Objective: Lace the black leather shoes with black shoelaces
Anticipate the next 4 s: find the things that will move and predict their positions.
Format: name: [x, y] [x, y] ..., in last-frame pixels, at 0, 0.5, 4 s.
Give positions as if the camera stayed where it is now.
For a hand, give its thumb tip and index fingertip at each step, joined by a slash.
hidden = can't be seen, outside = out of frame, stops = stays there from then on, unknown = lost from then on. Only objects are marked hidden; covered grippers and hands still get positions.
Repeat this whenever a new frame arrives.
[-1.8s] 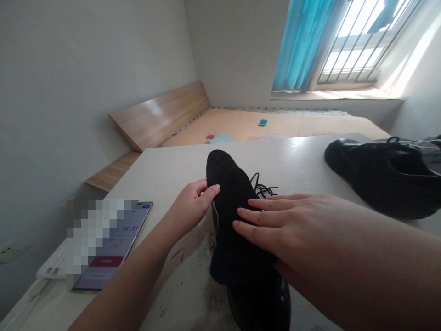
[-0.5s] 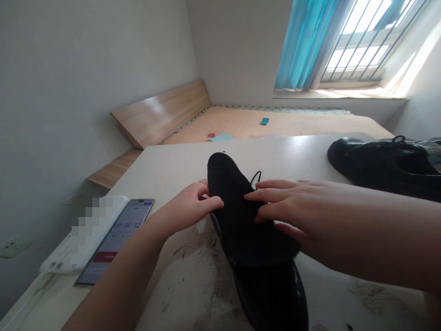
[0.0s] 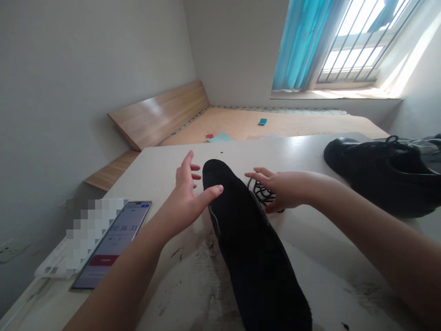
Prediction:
left hand: [220, 184]/[199, 156] [222, 217]/[239, 229] [226, 212]/[241, 230]
right hand: [271, 207]/[249, 176] [263, 185]/[262, 190] unknown

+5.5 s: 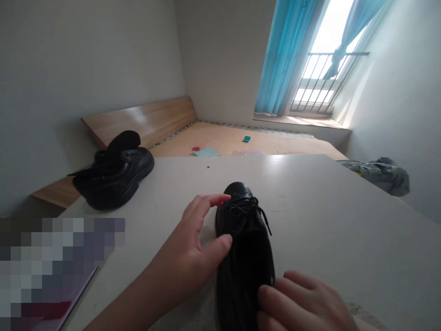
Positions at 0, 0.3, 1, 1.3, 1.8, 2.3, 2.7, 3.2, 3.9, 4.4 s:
black leather shoe: [245, 256] [236, 260] [239, 256] [239, 254] [239, 257] [234, 253] [234, 253] [235, 256] [236, 255] [239, 256]
black shoelace: [247, 209] [242, 218] [253, 216] [256, 212] [239, 213] [244, 221] [243, 224] [234, 215] [234, 217] [230, 215]
left hand: [223, 233]/[231, 203] [235, 248]/[238, 226] [235, 241]/[233, 232] [235, 243]/[238, 227] [245, 261]/[235, 256] [178, 189]/[156, 231] [208, 204]/[209, 209] [221, 225]/[220, 228] [219, 233]/[222, 231] [200, 222]/[205, 234]

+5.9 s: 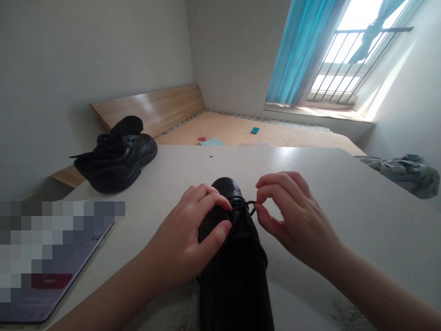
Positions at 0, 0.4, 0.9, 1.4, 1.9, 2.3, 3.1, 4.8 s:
black shoelace: [245, 205] [244, 210] [258, 199] [234, 218] [234, 209] [238, 204] [251, 187] [214, 220]
left hand: [224, 219]/[230, 213] [225, 221]/[229, 214] [224, 223]/[226, 216] [224, 216]/[220, 223] [225, 218]/[224, 209] [220, 219]/[222, 215] [221, 207]/[221, 215] [201, 193]/[204, 238]
right hand: [258, 203]/[257, 208] [256, 196]/[259, 200] [306, 162]/[314, 161] [259, 212]/[253, 216] [246, 207]/[248, 213] [251, 200]/[252, 204] [310, 148]/[314, 167] [270, 302]/[240, 247]

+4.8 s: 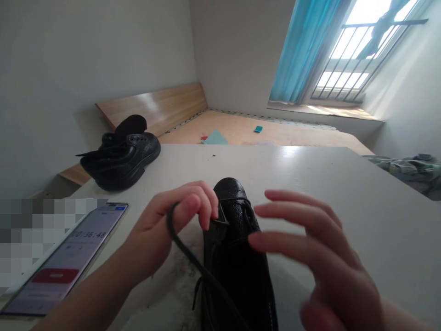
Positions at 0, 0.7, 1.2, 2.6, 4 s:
black shoelace: [217, 220] [229, 202] [240, 198] [235, 195] [241, 194]
left hand: [204, 193]/[207, 238] [216, 191]/[224, 203] [223, 199]/[221, 211] [194, 205]/[206, 173] [220, 205]/[222, 211]
right hand: [275, 306]/[243, 249] [246, 198]/[245, 202] [292, 162]/[308, 193] [282, 182]/[299, 198] [267, 193]/[276, 203]

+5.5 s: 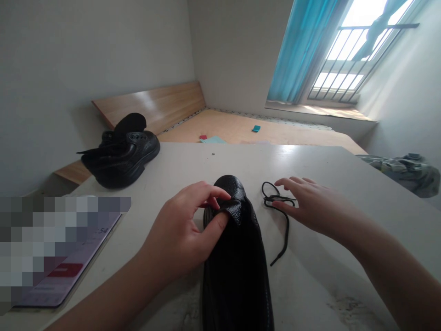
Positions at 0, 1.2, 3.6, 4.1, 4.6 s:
black leather shoe: [236, 252] [229, 261] [227, 260] [226, 260] [229, 261]
left hand: [222, 210]/[228, 203] [197, 237]/[217, 191] [198, 234]/[220, 196] stops
right hand: [274, 199]/[275, 188] [234, 240]/[207, 218] unknown

